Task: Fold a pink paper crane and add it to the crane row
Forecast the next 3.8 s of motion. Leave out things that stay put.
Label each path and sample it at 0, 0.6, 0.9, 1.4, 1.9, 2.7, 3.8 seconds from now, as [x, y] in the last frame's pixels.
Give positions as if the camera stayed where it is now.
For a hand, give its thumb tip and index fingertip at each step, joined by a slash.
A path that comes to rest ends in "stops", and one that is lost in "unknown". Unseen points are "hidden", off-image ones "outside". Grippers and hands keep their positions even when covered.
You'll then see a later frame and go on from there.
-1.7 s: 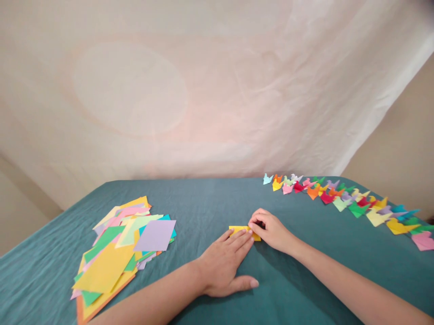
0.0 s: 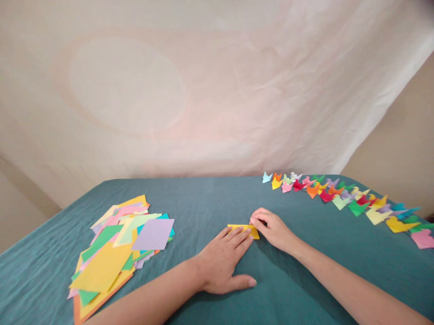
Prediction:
right hand: [253, 219]/[252, 228] [253, 218]/[252, 227] [255, 232]/[248, 234] [259, 241]/[247, 237] [257, 248]/[242, 239] [262, 247]/[255, 241] [258, 245]/[246, 238]

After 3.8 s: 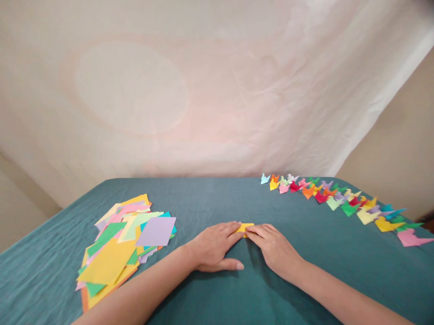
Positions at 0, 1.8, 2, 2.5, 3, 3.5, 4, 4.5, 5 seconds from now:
folded yellow origami paper: [244, 229] [241, 230] [241, 230] [248, 228] [252, 218] [245, 226] [246, 231] stops
left hand: [244, 271]/[249, 234] [232, 232]/[231, 236] [228, 227]/[235, 221] [240, 218]/[242, 206] [246, 228]/[241, 210] [244, 227]/[242, 215] [245, 228]/[247, 219] [244, 227]/[246, 219] [242, 226]/[245, 218]
right hand: [256, 241]/[245, 235] [272, 226]/[257, 228] [251, 229]/[244, 217] [245, 227]/[249, 229] [259, 218]/[248, 216] [255, 223]/[248, 221] [256, 229]/[252, 222] stops

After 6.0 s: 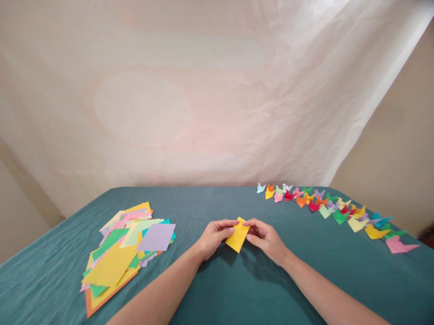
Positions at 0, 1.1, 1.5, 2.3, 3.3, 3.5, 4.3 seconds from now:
left hand: [236, 232]/[239, 224] [239, 234]/[239, 228] [239, 233]/[240, 228] [240, 232]/[239, 233] [239, 231]/[241, 228] [238, 229]/[239, 228] [235, 224]/[237, 224]

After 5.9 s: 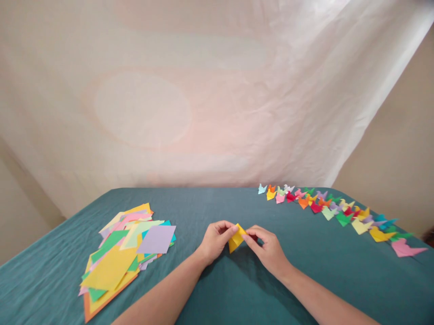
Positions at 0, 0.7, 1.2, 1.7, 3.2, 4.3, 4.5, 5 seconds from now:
folded yellow origami paper: [237, 237] [239, 240] [242, 239] [244, 233] [242, 238] [242, 230] stops
right hand: [246, 237]/[245, 242] [246, 236]/[247, 242] [248, 232]/[249, 240] [252, 228]/[250, 235] [253, 229]/[249, 226] [252, 226]/[250, 229] [252, 226]/[250, 229] [249, 230]/[249, 232]

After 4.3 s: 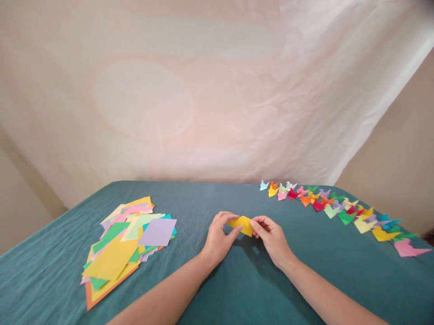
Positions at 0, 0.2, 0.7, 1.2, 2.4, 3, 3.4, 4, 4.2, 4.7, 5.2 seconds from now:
folded yellow origami paper: [243, 225] [243, 225] [244, 227] [244, 226] [244, 228] [245, 231] [245, 231] [246, 238] [245, 239] [243, 233] [243, 234]
left hand: [239, 227]/[240, 220] [240, 229]/[242, 220] [243, 231]/[246, 222] [244, 230]/[246, 230] [245, 230]/[245, 231] [243, 231]/[244, 234] [242, 229]/[238, 223] [242, 231]/[243, 226] [240, 231]/[243, 229] [237, 227]/[241, 224] [238, 230]/[243, 233]
right hand: [254, 222]/[251, 225] [254, 222]/[251, 225] [250, 225]/[250, 228] [248, 228]/[245, 229] [249, 227]/[245, 229] [248, 228]/[245, 228] [249, 228]/[245, 229] [248, 227]/[246, 235] [245, 227]/[247, 236] [242, 222]/[246, 228] [243, 224]/[246, 226]

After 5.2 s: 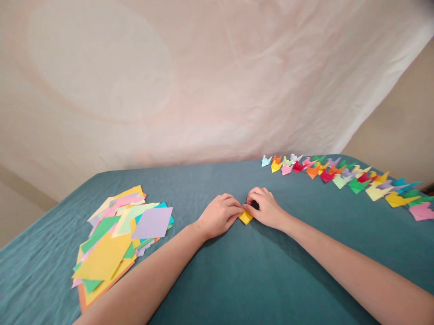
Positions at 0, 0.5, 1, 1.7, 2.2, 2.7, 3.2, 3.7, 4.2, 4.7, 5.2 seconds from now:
left hand: [240, 214]/[246, 215] [236, 218]/[250, 217] [239, 221]/[250, 217] [236, 227]/[250, 222] [226, 235]/[253, 228] [239, 228]/[253, 222] [241, 228]/[249, 217] [240, 229]/[249, 218] [236, 225]/[248, 216] [239, 225]/[249, 215] [240, 219]/[247, 206]
right hand: [245, 205]/[249, 207] [248, 207]/[250, 207] [247, 207]/[249, 208] [248, 207]/[250, 208] [248, 207]/[250, 208] [251, 208]/[251, 209] [244, 204]/[247, 204] [250, 210]/[249, 204] [257, 213]/[249, 208] [256, 217]/[244, 215] [257, 219]/[247, 217]

